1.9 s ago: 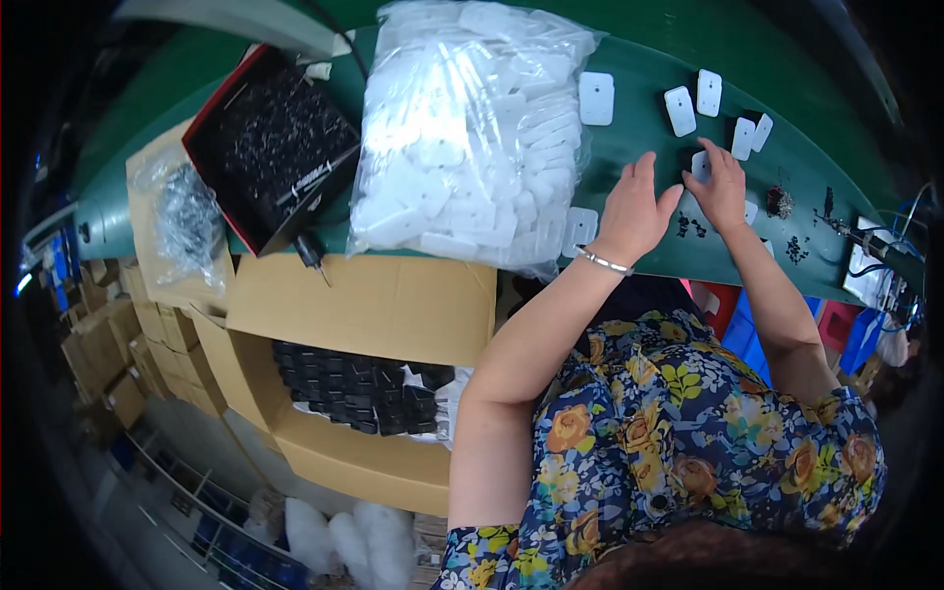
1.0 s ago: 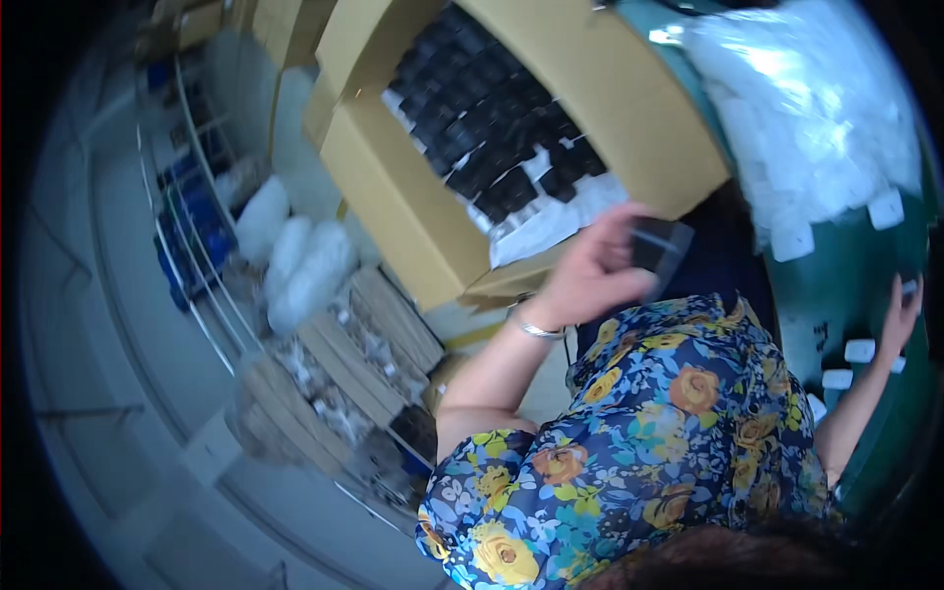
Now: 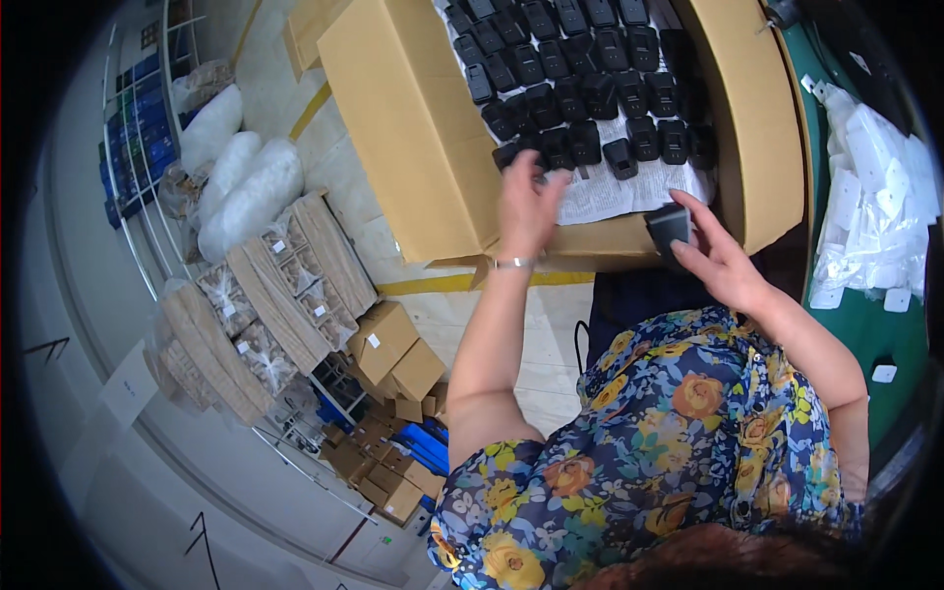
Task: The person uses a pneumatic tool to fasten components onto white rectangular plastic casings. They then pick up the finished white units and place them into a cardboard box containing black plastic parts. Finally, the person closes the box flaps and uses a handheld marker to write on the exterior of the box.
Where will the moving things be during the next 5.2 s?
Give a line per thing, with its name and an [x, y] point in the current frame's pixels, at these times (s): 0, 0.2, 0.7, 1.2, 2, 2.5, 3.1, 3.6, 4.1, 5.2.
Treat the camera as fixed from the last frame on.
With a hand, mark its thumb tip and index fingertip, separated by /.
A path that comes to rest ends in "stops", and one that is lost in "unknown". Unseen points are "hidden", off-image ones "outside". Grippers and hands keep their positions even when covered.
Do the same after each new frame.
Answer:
black casing with white cover: [670, 233] [654, 231] [695, 193] hidden hidden hidden hidden hidden hidden hidden
black casing with white cover: [897, 298] [897, 298] [897, 298] [897, 298] [862, 252] [822, 260] [671, 174] stops
black casing with white cover: [883, 372] [883, 372] [883, 372] [883, 372] [857, 339] [863, 327] [808, 234] [761, 202] [635, 186] hidden
black casing with white cover: [852, 373] [852, 373] [852, 373] [852, 373] [852, 373] hidden hidden hidden hidden [829, 379]
black casing with white cover: [799, 394] [799, 394] [799, 394] [799, 394] [799, 394] hidden hidden hidden hidden [741, 376]
left hand: [567, 186]/[540, 158] [662, 243]/[655, 205] [706, 203]/[675, 185] [655, 187]/[647, 176] [847, 271]/[860, 254] [822, 272]/[834, 226] [678, 171]/[652, 150] [752, 215]/[735, 149] [641, 192]/[619, 163] [814, 382]/[837, 367]
right hand: [674, 248]/[669, 194] [666, 258]/[668, 197] [707, 326]/[698, 288] [768, 351]/[768, 320] [853, 328]/[863, 334] [885, 336]/[860, 271] [839, 209]/[787, 167] [787, 173]/[752, 136] [869, 291]/[831, 254] [794, 399]/[804, 406]

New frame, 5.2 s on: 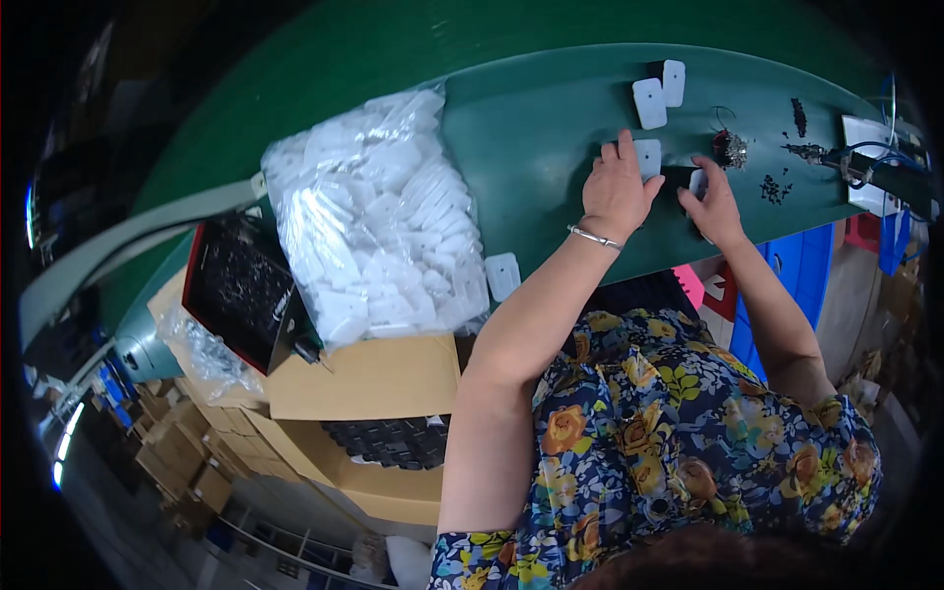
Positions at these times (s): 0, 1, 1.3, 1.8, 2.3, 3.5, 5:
black casing with white cover: [645, 158] [631, 92] [633, 103] [537, 258] [482, 475] [486, 360] hidden
black casing with white cover: [649, 103] [655, 104] [642, 89] [506, 241] [436, 491] [473, 383] [448, 432]
black casing with white cover: [674, 83] [670, 62] [661, 73] hidden hidden [506, 390] [504, 393]
black casing with white cover: [693, 181] [697, 112] [688, 120] [620, 211] [510, 405] [569, 328] [555, 365]
left hand: [650, 186]/[628, 141] [656, 105]/[627, 86] [652, 116]/[612, 90] [576, 255]/[517, 203] [523, 437]/[462, 416] [509, 330]/[486, 334] [458, 332]/[444, 343]
right hand: [682, 192]/[696, 161] [652, 79]/[660, 79] [647, 86]/[657, 92] [580, 171]/[568, 164] [509, 399]/[495, 367] [546, 337]/[514, 302] [539, 360]/[508, 331]

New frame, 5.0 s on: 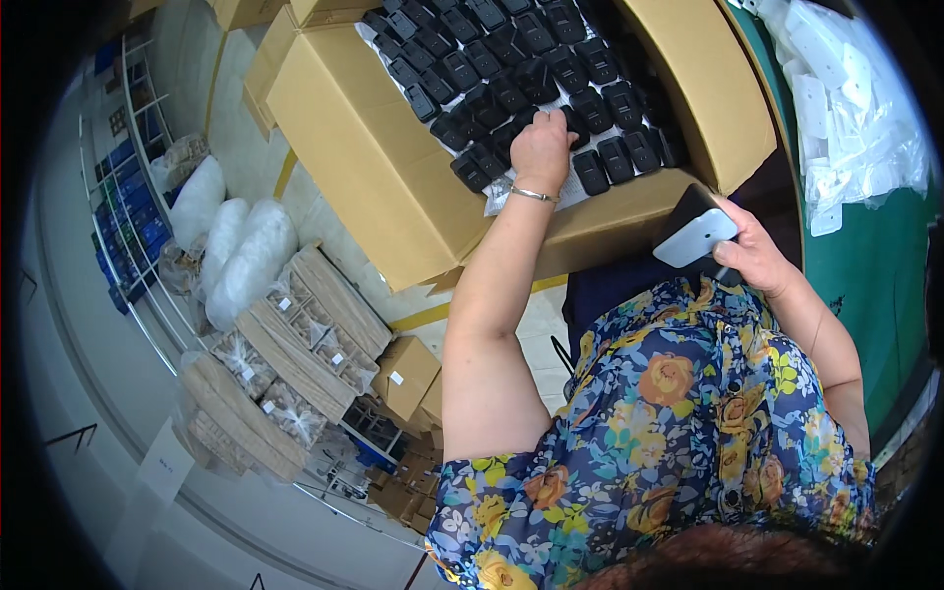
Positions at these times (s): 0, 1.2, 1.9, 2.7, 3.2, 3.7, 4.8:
black casing with white cover: [693, 230] [653, 155] [541, 185] stops
black casing with white cover: [723, 271] [691, 199] [671, 185] [655, 186] [514, 199] [514, 193] hidden
left hand: [576, 137]/[555, 124] [581, 167]/[552, 159] [550, 186]/[522, 167] [595, 182]/[576, 152] [522, 191]/[492, 185] [510, 197]/[498, 187] [500, 215]/[494, 212]
right hand: [711, 251]/[684, 201] [662, 132]/[641, 123] [640, 113]/[624, 117] [647, 113]/[624, 125] [643, 124]/[616, 138] [704, 226]/[678, 227] [683, 276]/[664, 261]

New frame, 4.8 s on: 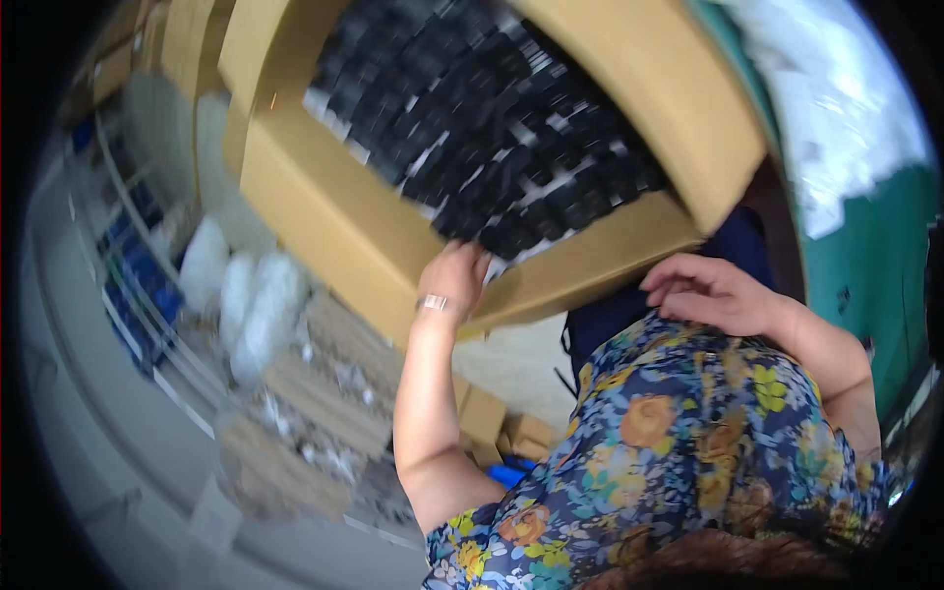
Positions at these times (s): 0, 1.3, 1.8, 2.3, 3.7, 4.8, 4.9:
black casing with white cover: hidden [782, 236] [440, 243] [477, 246] [475, 242] [460, 251] [460, 251]
left hand: [488, 261]/[483, 258] [765, 260]/[776, 176] [453, 238]/[420, 238] [490, 243]/[460, 238] [476, 244]/[457, 237] [547, 305]/[532, 301] [576, 310]/[562, 305]
right hand: [670, 307]/[650, 292] [764, 279]/[811, 198] [671, 248]/[658, 184] [665, 270]/[652, 228] [662, 292]/[650, 257] [640, 252]/[623, 229] [636, 244]/[619, 224]

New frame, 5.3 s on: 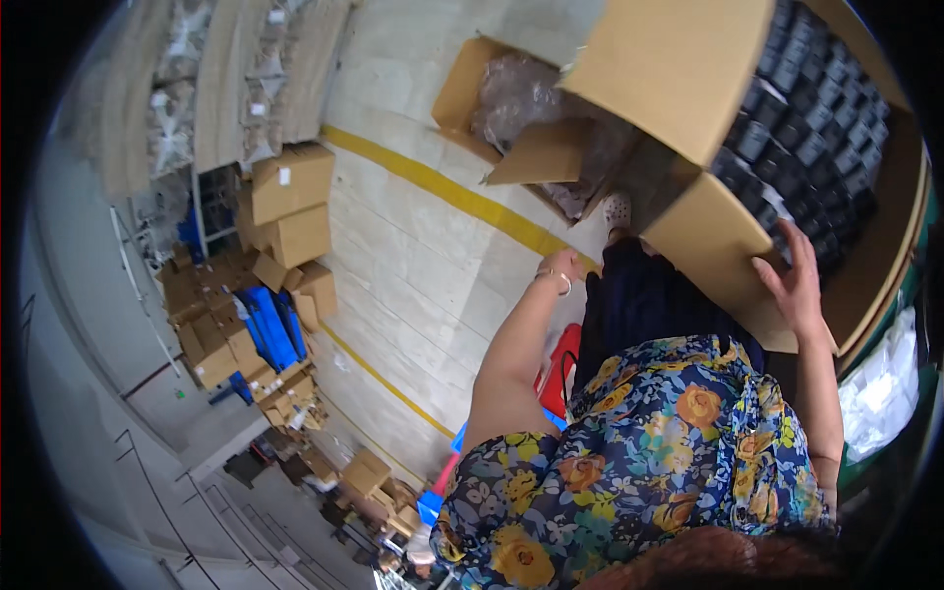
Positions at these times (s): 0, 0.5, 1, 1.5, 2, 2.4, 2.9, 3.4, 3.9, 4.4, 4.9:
newspaper sheet: hidden hidden hidden hidden [644, 225] [627, 178] [614, 156] [791, 143] [783, 116] [798, 160] [808, 147]
small cardboard flap: [540, 153] [540, 153] [577, 182] [593, 189] [603, 173] [572, 93] hidden hidden hidden hidden hidden
left hand: [583, 267]/[577, 262] [644, 260]/[641, 249] [624, 278]/[626, 264] [626, 276]/[631, 268] [648, 246]/[645, 240] [630, 242]/[630, 237] [563, 259]/[556, 241] unknown
right hand: [766, 265]/[783, 226] [854, 365]/[865, 345] [849, 383]/[862, 361] [861, 386]/[875, 363] [859, 372]/[869, 359] [835, 339]/[844, 323] [792, 288]/[806, 252] [799, 394]/[847, 236] [868, 210]/[863, 193] [890, 188]/[894, 194] [821, 253]/[848, 220]

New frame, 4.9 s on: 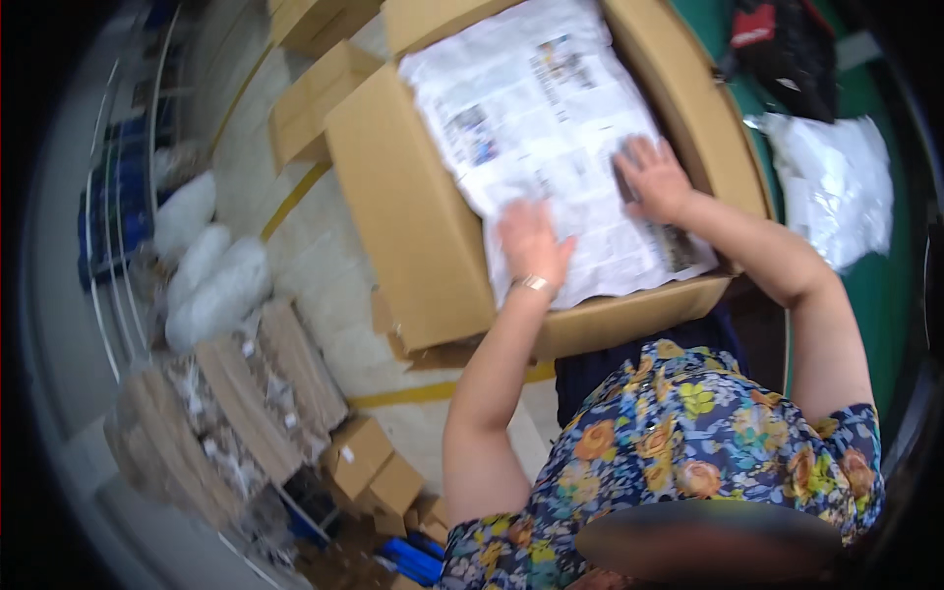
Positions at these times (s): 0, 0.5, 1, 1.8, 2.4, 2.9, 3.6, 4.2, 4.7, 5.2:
newspaper sheet: [553, 155] [546, 149] [553, 133] stops
black marker pen: hidden hidden hidden [784, 69] [810, 57] [821, 113] [646, 309] [664, 257] [592, 257] [553, 258]
black marker cap: hidden hidden hidden hidden hidden hidden [601, 340] [565, 398] [513, 358] [471, 324]
left hand: [574, 239]/[540, 202] [524, 266]/[496, 237] [576, 252]/[558, 219] [744, 186]/[745, 164] [723, 217]/[724, 196] [698, 241]/[692, 207] [617, 343]/[616, 326] [572, 406]/[568, 400] [516, 305]/[499, 308] [486, 305]/[488, 309]
right hand: [633, 207]/[621, 154] [713, 145]/[710, 118] [779, 81]/[780, 69] [800, 71]/[799, 68] [806, 43]/[796, 28] [801, 61]/[808, 100] [637, 336]/[621, 331] [653, 285]/[645, 290] [573, 256]/[564, 264] [534, 256]/[524, 269]

